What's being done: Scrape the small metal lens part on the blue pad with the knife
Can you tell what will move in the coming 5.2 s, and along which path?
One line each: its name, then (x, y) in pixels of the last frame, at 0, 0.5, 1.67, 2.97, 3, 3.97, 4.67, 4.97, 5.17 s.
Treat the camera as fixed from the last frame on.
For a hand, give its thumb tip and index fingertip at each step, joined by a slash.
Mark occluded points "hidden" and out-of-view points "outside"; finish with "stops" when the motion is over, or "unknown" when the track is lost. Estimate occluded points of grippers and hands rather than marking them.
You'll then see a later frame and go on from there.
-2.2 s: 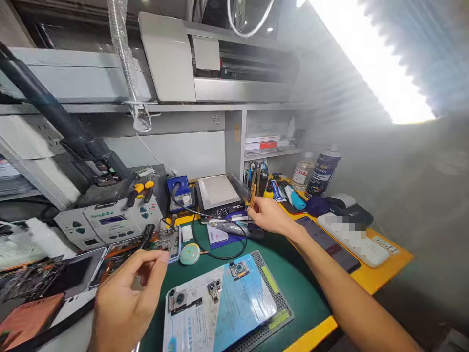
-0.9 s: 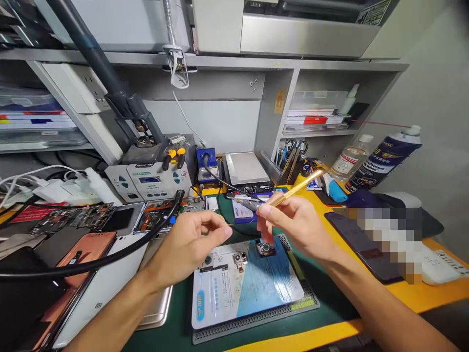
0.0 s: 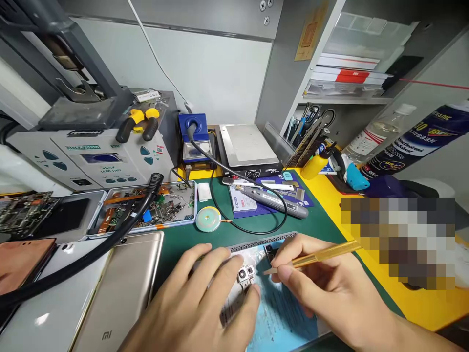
gold-handled precision knife: (314, 258) (310, 263) (318, 269) (326, 270) stops
right hand: (278, 265)/(281, 279) (268, 276)/(267, 286) (264, 286)/(260, 284) (263, 277)/(256, 281) (263, 277)/(256, 281) (265, 279)/(260, 288) (264, 279)/(257, 286) stops

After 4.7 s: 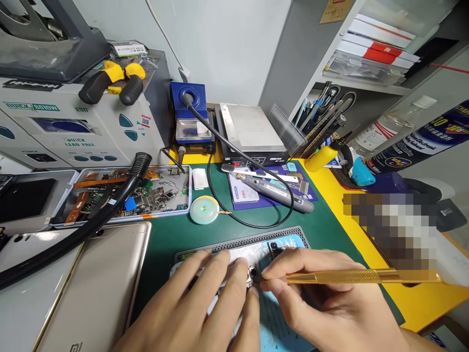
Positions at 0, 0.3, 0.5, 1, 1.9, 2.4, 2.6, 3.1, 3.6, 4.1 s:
gold-handled precision knife: (347, 277) (346, 277) (346, 277) (346, 281) (345, 284) (344, 287) (344, 288) (343, 291) (342, 293) (341, 294)
left hand: (242, 298)/(255, 294) (245, 296)/(252, 292) (244, 294)/(253, 291) (243, 295)/(252, 292) (241, 291)/(249, 296) (241, 290)/(249, 298) (242, 289)/(250, 296) (240, 291)/(247, 298) stops
right hand: (270, 283)/(263, 291) (270, 282)/(261, 288) (268, 283)/(261, 290) (268, 285)/(260, 292) (267, 287)/(259, 292) (267, 290)/(259, 294) (268, 292)/(258, 296) (264, 296)/(254, 296) (262, 296)/(251, 295) (261, 299)/(250, 302)

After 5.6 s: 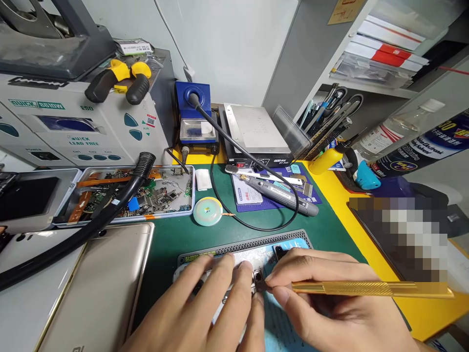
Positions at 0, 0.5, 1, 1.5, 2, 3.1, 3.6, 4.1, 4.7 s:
gold-handled precision knife: (358, 288) (358, 287) (360, 285) (363, 283) (363, 282) (362, 279) (362, 277) stops
left hand: (247, 296)/(255, 300) (246, 290)/(258, 285) (247, 291)/(258, 278) (246, 292)/(256, 293) (243, 289)/(256, 293) (245, 290)/(257, 291) (246, 290)/(257, 291) (247, 289)/(256, 289) (247, 288)/(258, 274)
right hand: (276, 284)/(266, 297) (280, 281)/(270, 295) (280, 281)/(271, 295) (281, 280)/(274, 295) (282, 278)/(277, 294) (282, 280)/(276, 289) (284, 280)/(278, 292) (282, 276)/(274, 287) (279, 271)/(271, 281)

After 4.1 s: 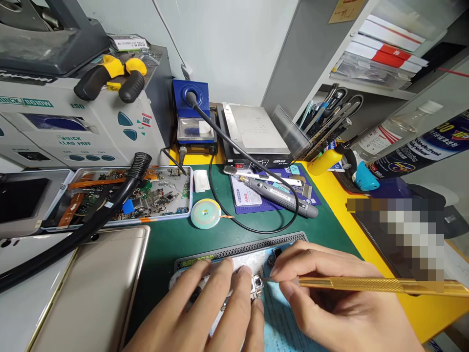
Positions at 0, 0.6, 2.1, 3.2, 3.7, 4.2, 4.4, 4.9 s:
gold-handled precision knife: (364, 285) (363, 283) (354, 280) (355, 286) (358, 284) (361, 282) stops
left hand: (246, 295)/(256, 297) (247, 294)/(258, 280) (247, 297)/(256, 298) (247, 292)/(257, 279) stops
right hand: (282, 282)/(275, 294) (279, 277)/(272, 288) (274, 276)/(266, 286) (275, 283)/(268, 295) (277, 278)/(268, 290) (278, 276)/(269, 287) (280, 277)/(274, 288) (278, 275)/(273, 291)

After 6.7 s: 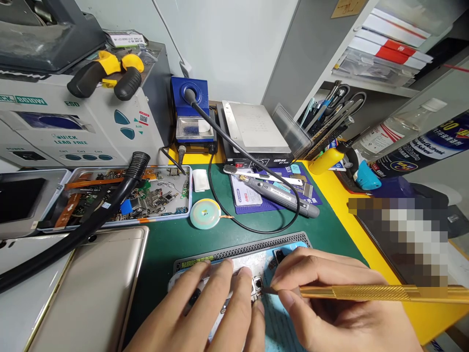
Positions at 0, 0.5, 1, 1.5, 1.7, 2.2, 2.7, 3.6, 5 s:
gold-handled precision knife: (365, 292) (363, 299) (362, 302) (362, 308) (361, 310) (359, 318) (359, 318) (362, 302) (369, 295)
left hand: (244, 296)/(256, 300) (247, 301)/(256, 300) (245, 298)/(256, 299) (245, 304)/(255, 291) (242, 304)/(254, 291) (240, 303)/(252, 307) (244, 299)/(257, 279) (244, 306)/(254, 284) (242, 298)/(255, 279)
right hand: (280, 291)/(274, 304) (279, 295)/(271, 306) (276, 296)/(266, 304) (271, 303)/(262, 309) (273, 308)/(264, 317) (267, 313)/(255, 310) (267, 310)/(253, 314) (276, 296)/(269, 309) (285, 287)/(279, 306)

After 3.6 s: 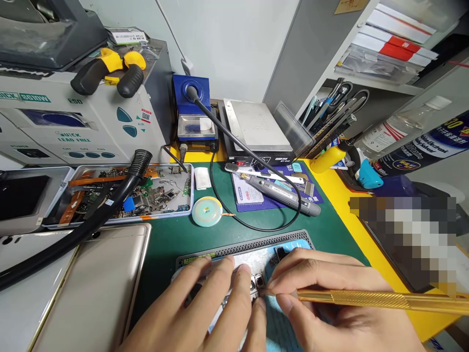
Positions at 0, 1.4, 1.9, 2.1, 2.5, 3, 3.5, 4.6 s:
gold-handled precision knife: (363, 298) (370, 291) (370, 290) (370, 289) (370, 289) stops
left hand: (246, 302)/(256, 280) (244, 294)/(256, 275) (245, 292)/(256, 297) (245, 293)/(256, 298) (244, 292)/(256, 295) (247, 295)/(258, 277) (247, 294)/(256, 279) (248, 296)/(257, 275)
right hand: (278, 292)/(270, 304) (286, 284)/(281, 301) (285, 286)/(281, 304) (284, 280)/(278, 297) (284, 283)/(277, 298) (282, 280)/(277, 294) (282, 279)/(277, 291) (281, 276)/(276, 290)

